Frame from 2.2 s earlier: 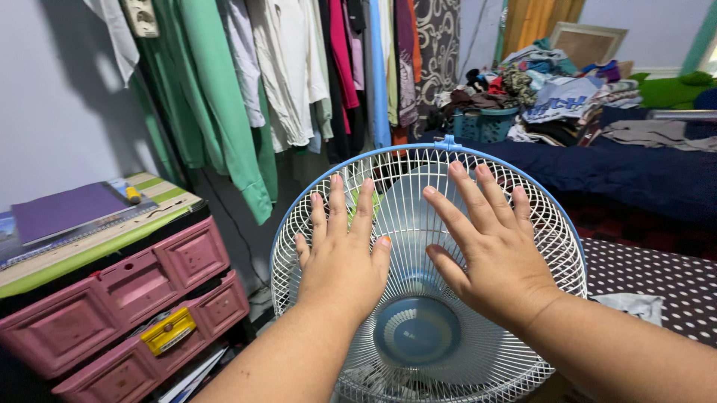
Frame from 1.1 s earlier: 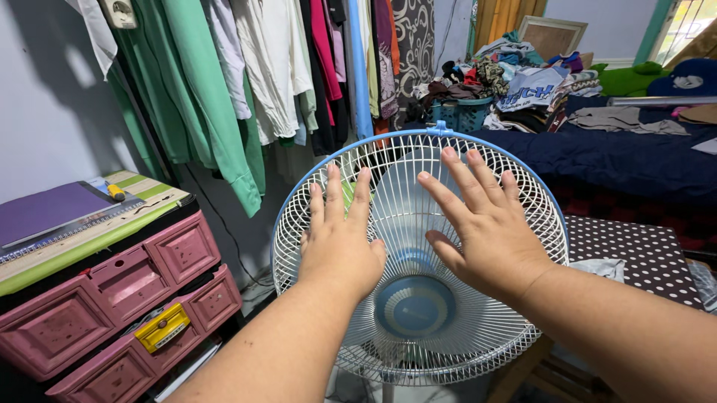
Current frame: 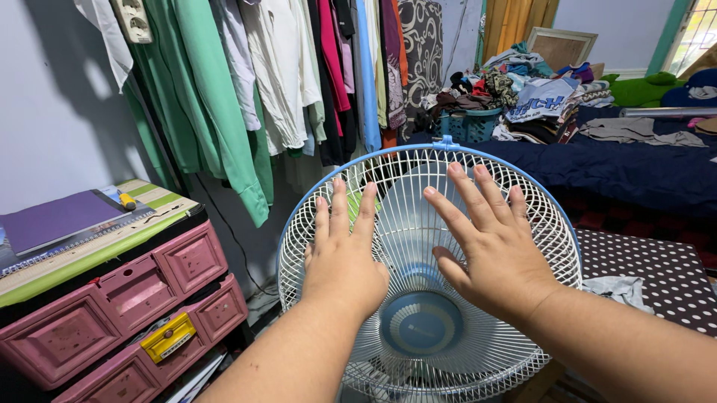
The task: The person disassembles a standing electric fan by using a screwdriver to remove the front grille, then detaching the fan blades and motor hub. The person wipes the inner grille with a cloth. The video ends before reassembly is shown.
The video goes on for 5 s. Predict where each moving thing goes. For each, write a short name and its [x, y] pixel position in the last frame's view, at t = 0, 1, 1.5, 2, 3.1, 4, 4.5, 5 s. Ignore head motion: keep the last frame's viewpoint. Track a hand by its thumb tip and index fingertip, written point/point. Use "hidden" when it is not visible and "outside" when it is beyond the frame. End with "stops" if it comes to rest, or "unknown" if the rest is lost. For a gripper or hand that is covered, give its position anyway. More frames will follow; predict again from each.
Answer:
yellow-handled screwdriver: [124, 199] [124, 199] [124, 199] [124, 199] [124, 194] [125, 196] [137, 188] [170, 167]
left hand: [377, 271]/[371, 180] [286, 214]/[246, 155] [165, 224]/[129, 189] [128, 243]/[100, 209] [110, 245]/[92, 230] [88, 242]/[89, 236] [94, 246]/[88, 225] [146, 222]/[140, 198]
right hand: [436, 254]/[430, 191] [285, 195]/[280, 129] [152, 212]/[148, 161] [154, 221]/[161, 189] [145, 211]/[143, 198] [152, 210]/[156, 205] [164, 189]/[169, 191] [182, 181]/[185, 185]

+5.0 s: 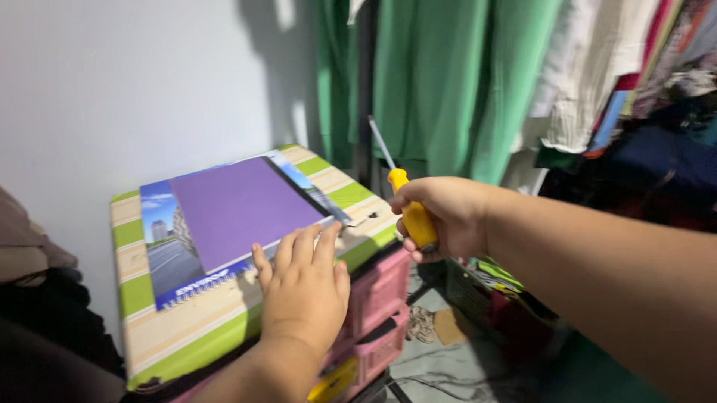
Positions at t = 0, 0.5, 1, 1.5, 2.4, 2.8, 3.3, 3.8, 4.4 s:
yellow-handled screwdriver: [403, 190] outside hidden hidden hidden hidden hidden hidden hidden
left hand: [342, 267]/[334, 224] [649, 212]/[591, 168] unknown
right hand: [397, 205]/[396, 211] [667, 191]/[659, 190] unknown

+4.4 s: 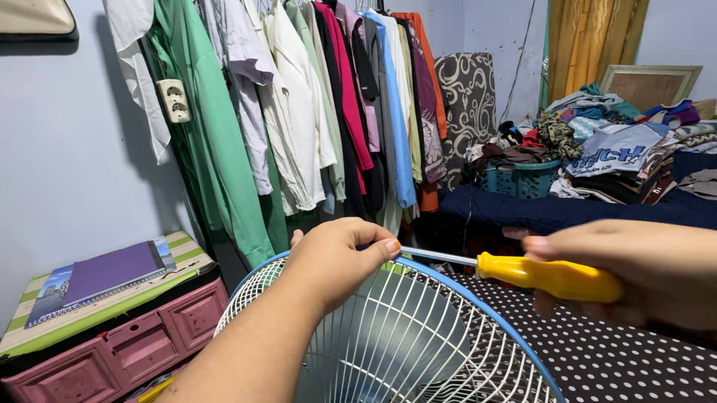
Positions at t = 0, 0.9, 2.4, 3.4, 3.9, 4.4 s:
yellow-handled screwdriver: [499, 266] [489, 262] [489, 255] [487, 261] [485, 240] [499, 248]
left hand: [393, 248]/[388, 252] [392, 250]/[383, 249] [392, 255]/[385, 248] [388, 257]/[378, 253] [371, 260]/[349, 244] [385, 271]/[365, 258]
right hand: [516, 246]/[534, 277] [555, 242]/[558, 274] [550, 257]/[552, 246] [569, 238]/[560, 288] [596, 209]/[563, 225] [593, 222]/[578, 235]

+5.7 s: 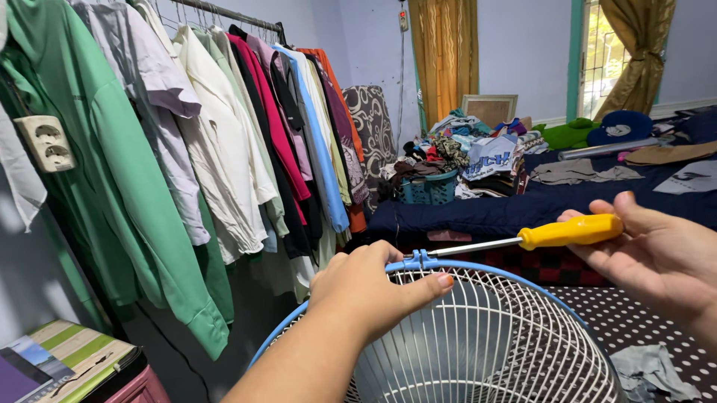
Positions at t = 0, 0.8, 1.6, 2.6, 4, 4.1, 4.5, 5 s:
yellow-handled screwdriver: [531, 237] [515, 232] [500, 229] [513, 241] [545, 248] [543, 248] [550, 252] [552, 243]
left hand: [450, 287]/[391, 262] [447, 270]/[394, 257] [439, 272]/[391, 256] stops
right hand: [632, 201]/[602, 208] [608, 207]/[588, 214] [584, 210]/[567, 218] [583, 227]/[559, 235] [577, 256]/[569, 246] [584, 266]/[578, 244] [582, 280]/[586, 256] [578, 264]/[565, 235]

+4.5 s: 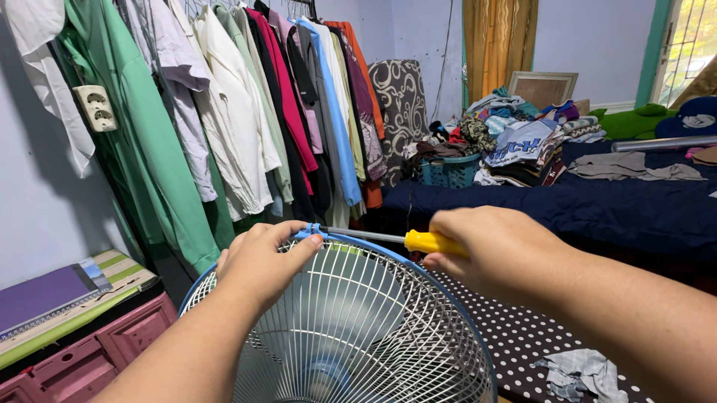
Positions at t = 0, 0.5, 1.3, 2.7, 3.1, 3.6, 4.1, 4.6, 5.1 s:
yellow-handled screwdriver: [414, 240] [413, 231] [419, 226] [418, 232] [417, 226] [419, 224] [419, 225] [482, 220] [628, 339]
left hand: [318, 242]/[306, 228] [318, 242]/[306, 229] [328, 312]/[301, 228] [328, 311]/[301, 228] [328, 310]/[303, 228] [330, 310]/[302, 228] [330, 311]/[301, 227] [331, 310]/[305, 226] [323, 304]/[291, 226]
right hand: [431, 267]/[450, 247] [426, 252]/[431, 226] [444, 245]/[433, 215] [431, 257]/[442, 225] [429, 243]/[435, 219] [442, 239]/[430, 214] [435, 238]/[429, 216] [487, 246]/[500, 218] [635, 377]/[640, 358]

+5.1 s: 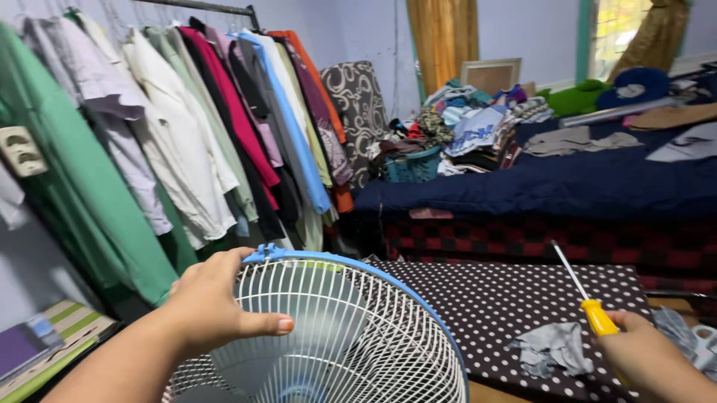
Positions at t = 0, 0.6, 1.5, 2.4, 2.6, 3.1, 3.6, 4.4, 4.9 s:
yellow-handled screwdriver: [593, 309] [615, 326] [654, 343] [649, 335] [657, 342] hidden hidden hidden hidden
left hand: [287, 329]/[248, 251] [308, 331]/[258, 250] [286, 329]/[235, 252] [287, 333]/[233, 252] [288, 331]/[237, 253] [286, 336]/[234, 255] [299, 340]/[244, 259] [280, 336]/[194, 278] [275, 343]/[193, 293]
right hand: [603, 345]/[606, 325] [618, 365]/[604, 342] [659, 392]/[663, 348] [661, 369]/[650, 333] [654, 373]/[662, 355] [534, 295]/[528, 263] [367, 327]/[355, 291] [262, 266]/[284, 256] [261, 271]/[288, 258]

